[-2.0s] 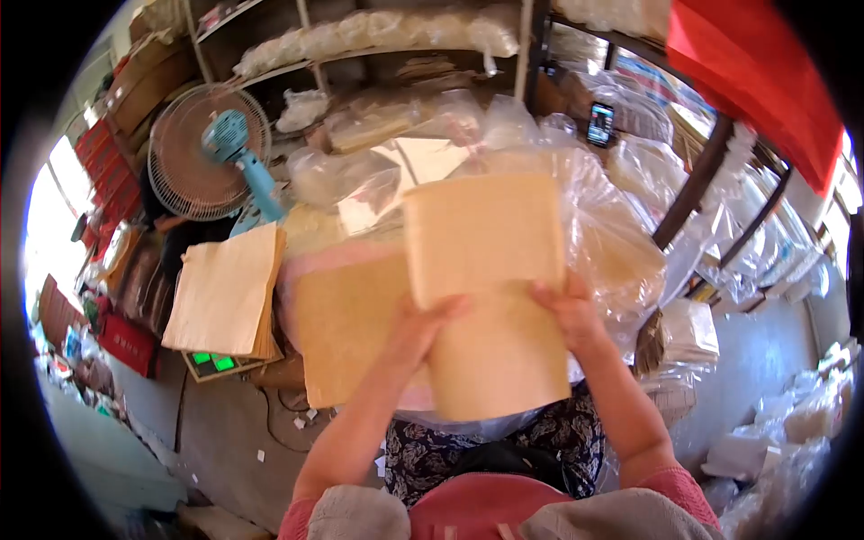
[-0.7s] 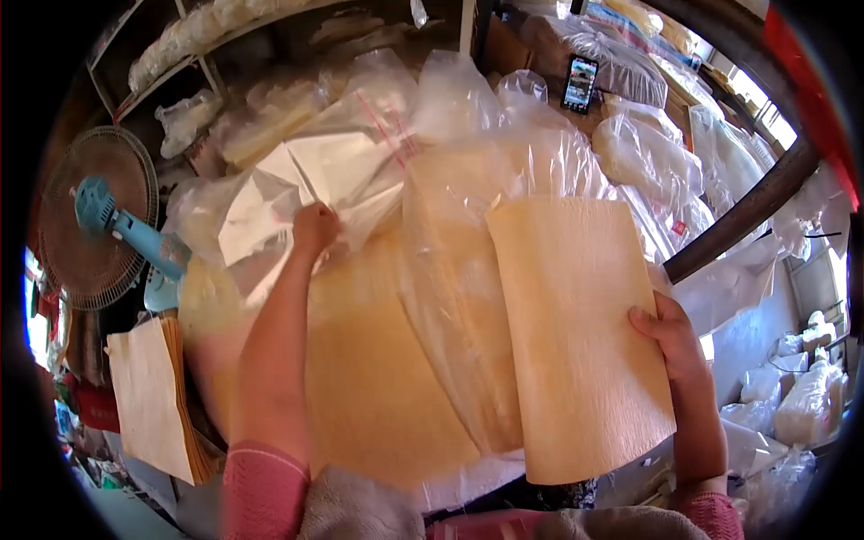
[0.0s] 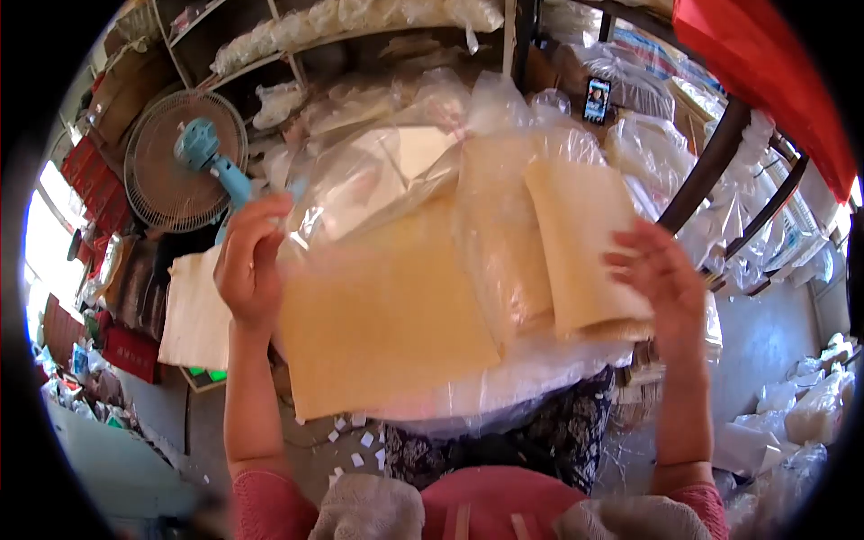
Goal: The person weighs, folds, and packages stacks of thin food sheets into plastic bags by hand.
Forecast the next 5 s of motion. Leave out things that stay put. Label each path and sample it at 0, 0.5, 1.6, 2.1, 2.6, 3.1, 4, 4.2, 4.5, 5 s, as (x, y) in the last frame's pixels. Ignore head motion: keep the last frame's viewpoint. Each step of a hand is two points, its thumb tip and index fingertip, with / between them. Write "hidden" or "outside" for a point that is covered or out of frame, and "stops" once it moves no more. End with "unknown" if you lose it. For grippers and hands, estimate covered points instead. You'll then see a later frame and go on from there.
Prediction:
stack of tan food sheets: (587, 246) (587, 246) (587, 246) (601, 254) (600, 313) (636, 370) (628, 388) (629, 379) (611, 386) (603, 358)
clear plastic bag: (351, 223) (350, 397) (399, 336) (311, 262) (431, 219) (569, 229) (617, 236) (610, 234) (632, 252) (618, 244)
left hand: (275, 225)/(275, 224) (289, 385)/(286, 385) (380, 374)/(380, 366) (329, 300)/(332, 255) (396, 197)/(421, 173) (551, 222)/(569, 208) (645, 249)/(647, 246) (634, 256)/(636, 253) (643, 307)/(650, 299) (549, 338)/(551, 325)
right hand: (632, 273)/(632, 227) (423, 352)/(425, 355) (430, 402)/(433, 404) (667, 286)/(670, 300) (648, 352)/(623, 343) (676, 401)/(658, 370) (663, 399)/(658, 369) (665, 382)/(657, 360) (655, 376)/(644, 356) (655, 360)/(641, 346)

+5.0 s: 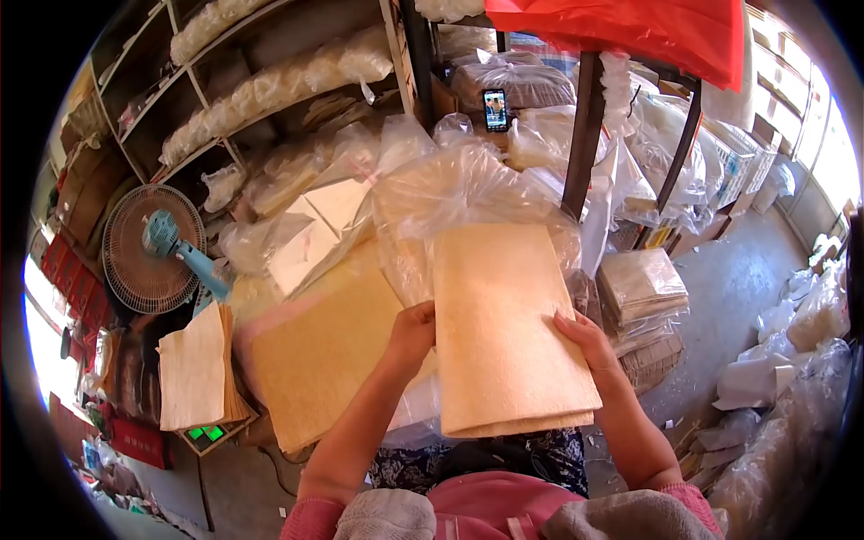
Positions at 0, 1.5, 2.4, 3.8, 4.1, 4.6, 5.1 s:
stack of tan food sheets: (510, 328) (494, 301) (461, 223) (481, 226) stops
stack of tan food sheets: (331, 354) (331, 354) (331, 355) (285, 349) (265, 331) (249, 325) (343, 364)
clear plastic bag: (473, 223) (469, 247) (448, 247) (473, 247) stops
left hand: (453, 323)/(456, 312) (458, 366)/(464, 358) (282, 382)/(278, 386) (205, 419)/(189, 402) (297, 383)/(279, 370) (375, 365)/(337, 337) (320, 345)/(319, 310)
right hand: (558, 314)/(545, 308) (534, 364)/(525, 355) (482, 291)/(483, 270) (406, 335)/(399, 321) (381, 339)/(378, 305) (361, 378)/(353, 322) (412, 341)/(416, 311)

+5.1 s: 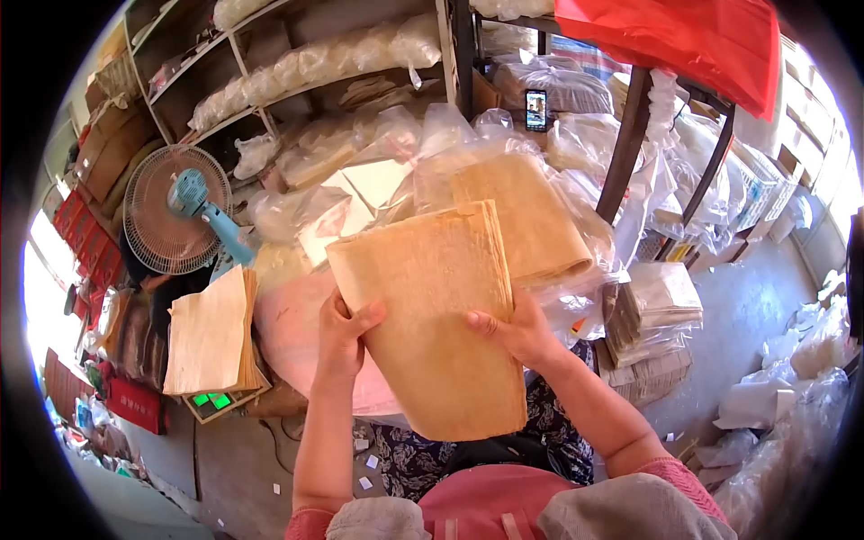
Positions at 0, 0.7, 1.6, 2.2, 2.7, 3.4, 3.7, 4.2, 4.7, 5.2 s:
stack of tan food sheets: (435, 317) (582, 305) (562, 332) (548, 300) (557, 289) (525, 211) (573, 151) (535, 218) (528, 215) (528, 215)
clear plastic bag: (529, 223) (529, 223) (515, 220) (523, 226) (523, 226) (525, 216) (567, 169) (525, 222) (517, 226) (518, 231)
left hand: (377, 309)/(371, 276) (554, 376)/(522, 332) (475, 274)/(475, 266) (529, 356)/(518, 334) (534, 288)/(543, 252) (578, 269)/(582, 258) (551, 264)/(542, 268) (484, 312)/(489, 323) (464, 302)/(466, 314) (445, 277)/(456, 304)
right hand: (469, 313)/(471, 286) (633, 291)/(626, 279) (599, 285)/(584, 290) (628, 315)/(596, 311) (600, 365)/(587, 350) (576, 235)/(576, 234) (560, 219)/(561, 201) (519, 288)/(520, 278) (536, 312)/(540, 299) (498, 308)/(504, 301)

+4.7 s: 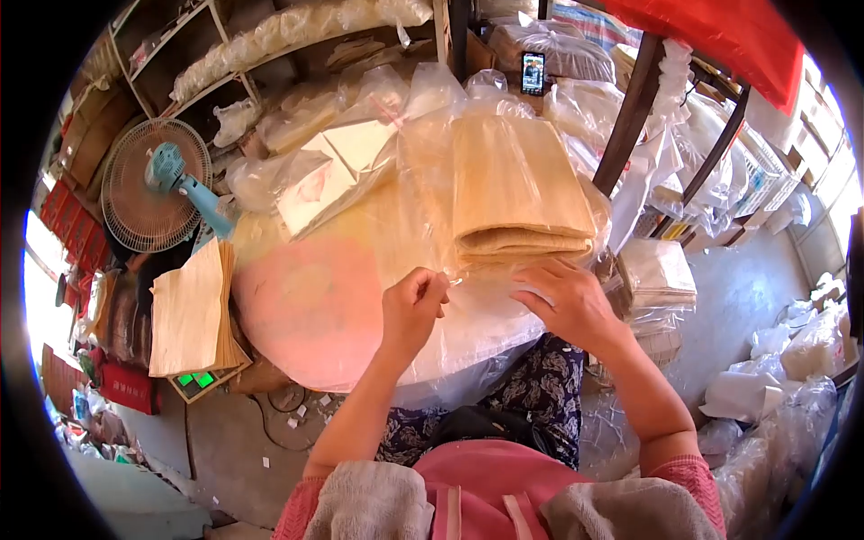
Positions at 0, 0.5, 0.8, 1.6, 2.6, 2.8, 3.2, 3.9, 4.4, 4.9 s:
clear plastic bag: (506, 196) (506, 201) (507, 197) (503, 197) (508, 189) (507, 180) (508, 180) (512, 167) (521, 182) (517, 181)
left hand: (443, 279)/(446, 292) (422, 253)/(435, 281) (428, 251)/(436, 284) (433, 256)/(435, 274) (448, 233)/(449, 238) (447, 221)/(447, 238) (448, 230)/(447, 242) (514, 222)/(527, 205) (541, 238)/(536, 229) (542, 225)/(526, 214)
right hand: (523, 295)/(528, 280) (481, 289)/(487, 281) (440, 281)/(460, 280) (646, 437)/(649, 434) (539, 272)/(539, 250) (537, 241)/(545, 241) (523, 234)/(542, 231) (519, 223)/(537, 215) (604, 257)/(601, 240) (589, 228)/(601, 236)

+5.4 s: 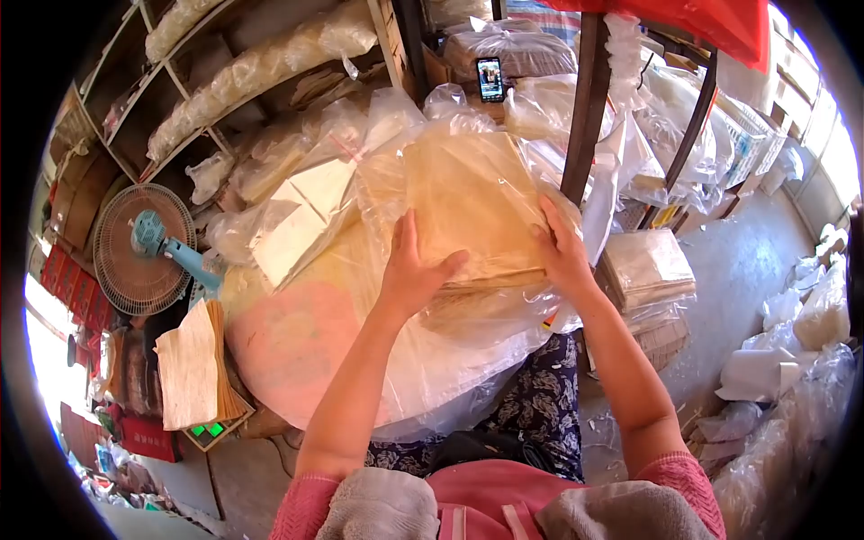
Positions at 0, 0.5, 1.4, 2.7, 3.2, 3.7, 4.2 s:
stack of tan food sheets: (479, 207) (557, 290) (645, 263) stops
clear plastic bag: (475, 207) (558, 290) (645, 263) stops
stack of tan food sheets: (194, 367) (194, 367) (194, 367) (236, 390) (343, 284) (423, 257) (408, 243)
left hand: (456, 255)/(407, 211) (509, 377)/(492, 315) (255, 425)/(248, 420) (274, 439)/(274, 428) (270, 412)/(266, 386) (341, 342)/(343, 302) (359, 318)/(356, 286)
right hand: (537, 231)/(546, 201) (602, 361)/(591, 327) (641, 303)/(641, 303) (251, 382)/(261, 369) (439, 274)/(429, 233) (454, 283)/(451, 223) (384, 321)/(385, 289)

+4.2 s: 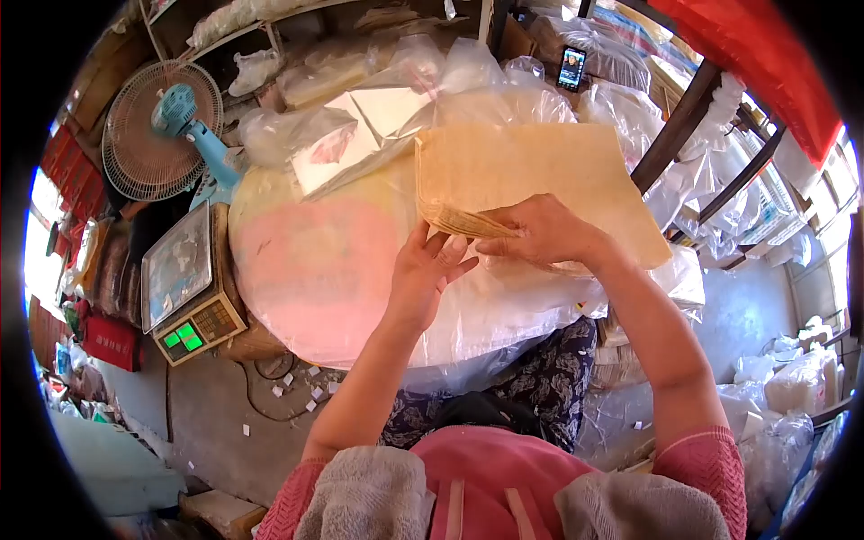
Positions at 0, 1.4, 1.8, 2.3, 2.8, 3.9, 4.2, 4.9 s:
stack of tan food sheets: (533, 182) (466, 251) (534, 201) (499, 200) (466, 199) stops
stack of tan food sheets: hidden (556, 185) (676, 47) (547, 217) (567, 136) (620, 123) (607, 164) (576, 213)
left hand: (461, 242)/(450, 210) (448, 247)/(445, 227) (445, 246)/(438, 226) (438, 195)/(438, 180) (411, 134)/(391, 101) (617, 254)/(613, 164) (552, 128)/(490, 64) (386, 154)/(385, 154)
right hand: (486, 252)/(482, 221) (506, 236)/(486, 203) (700, 13)/(699, 17) (506, 332)/(493, 271) (704, 183)/(693, 158) (624, 211)/(625, 168) (660, 167)/(656, 140) (602, 179)/(599, 181)

